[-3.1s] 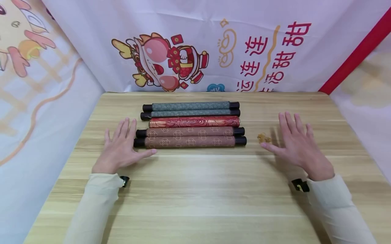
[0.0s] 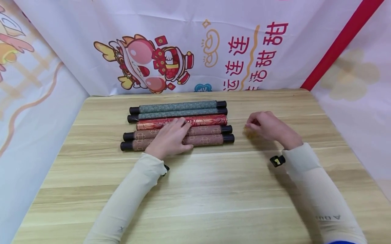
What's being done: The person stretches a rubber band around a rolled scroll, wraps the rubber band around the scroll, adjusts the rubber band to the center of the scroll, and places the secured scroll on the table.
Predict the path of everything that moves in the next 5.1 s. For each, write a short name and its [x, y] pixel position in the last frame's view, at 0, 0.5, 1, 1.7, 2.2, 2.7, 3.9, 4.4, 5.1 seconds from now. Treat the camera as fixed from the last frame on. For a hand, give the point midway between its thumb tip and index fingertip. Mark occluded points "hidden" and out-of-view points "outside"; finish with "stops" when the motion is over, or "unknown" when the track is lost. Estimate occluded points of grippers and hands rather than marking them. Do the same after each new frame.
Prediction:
yellow rubber band: [247, 129] [236, 128] [225, 131] [223, 134] [219, 126] [227, 134] [227, 135] [223, 136] [223, 139]
left hand: [190, 135] [206, 132] [220, 131] [216, 136] [201, 127] [209, 128] [217, 137] [220, 141] [226, 143]
right hand: [244, 127] [233, 127] [223, 130] [223, 132] [231, 126] [227, 128] [223, 130] stops

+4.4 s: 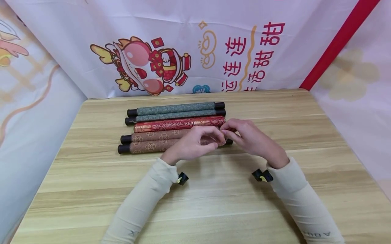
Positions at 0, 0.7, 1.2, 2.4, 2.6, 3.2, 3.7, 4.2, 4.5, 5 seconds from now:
yellow rubber band: [221, 137] [221, 140] [216, 135] [232, 167] [233, 168] [230, 138] [220, 140] [225, 141] [225, 142] [220, 138]
left hand: [218, 143] [223, 144] [218, 136] [225, 161] [226, 158] [226, 140] [220, 135] [223, 146] [228, 148] [226, 136]
right hand: [218, 134] [219, 132] [220, 133] [225, 135] [227, 135] [229, 131] [223, 138] [223, 136] [222, 135] [224, 132]

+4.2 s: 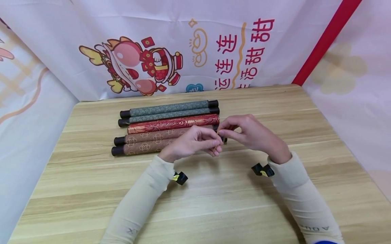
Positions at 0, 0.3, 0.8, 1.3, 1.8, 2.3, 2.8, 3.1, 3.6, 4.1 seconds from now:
yellow rubber band: [218, 139] [219, 140] [213, 136] [211, 130] [213, 133] [217, 134] [222, 135] [232, 132] [236, 131] [237, 131]
left hand: [217, 144] [222, 146] [219, 135] [215, 128] [218, 132] [221, 133] [220, 134] [211, 130] [193, 134] [193, 138]
right hand: [216, 134] [216, 134] [217, 130] [217, 129] [209, 135] [205, 138] [209, 141] [218, 135] [225, 133] [226, 134]

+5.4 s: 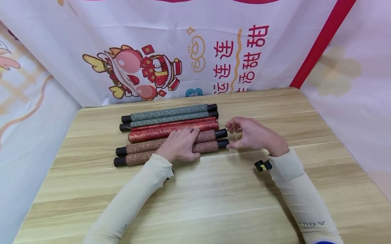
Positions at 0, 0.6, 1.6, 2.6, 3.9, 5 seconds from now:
brown patterned scroll: [172, 147] [171, 147] [176, 147] [177, 148] [180, 151] [176, 149]
yellow rubber band: [235, 135] [233, 136] [227, 137] [223, 134] [216, 140] [210, 136]
left hand: [197, 143] [198, 141] [201, 141] [204, 142] [207, 147] [203, 139]
right hand: [224, 138] [222, 138] [214, 142] [213, 140] [212, 148] [215, 137]

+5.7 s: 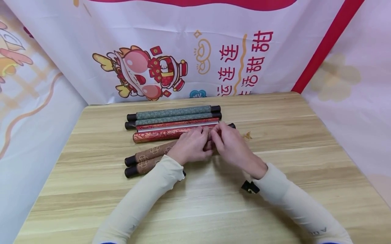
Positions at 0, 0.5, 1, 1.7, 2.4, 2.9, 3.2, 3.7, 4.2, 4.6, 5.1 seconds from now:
brown patterned scroll: [181, 150] [181, 149] [178, 142] [159, 134] [175, 145] [174, 146] [178, 148] stops
yellow rubber band: hidden hidden [212, 133] [206, 125] [213, 131] [217, 127] [220, 125] [219, 125] [215, 136] stops
left hand: [207, 144] [210, 145] [206, 130] [189, 114] [206, 121] [200, 120] [205, 123] [209, 130] [210, 130] [219, 131] [218, 136]
right hand: [209, 133] [208, 134] [210, 148] [221, 149] [203, 154] [232, 135] [225, 123] [219, 131] [224, 118] stops

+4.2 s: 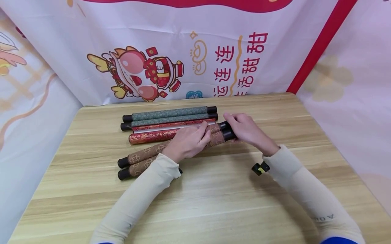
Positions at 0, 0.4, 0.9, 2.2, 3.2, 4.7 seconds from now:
left hand: [206, 130] [215, 132] [215, 136] [211, 137] [205, 140] [198, 143]

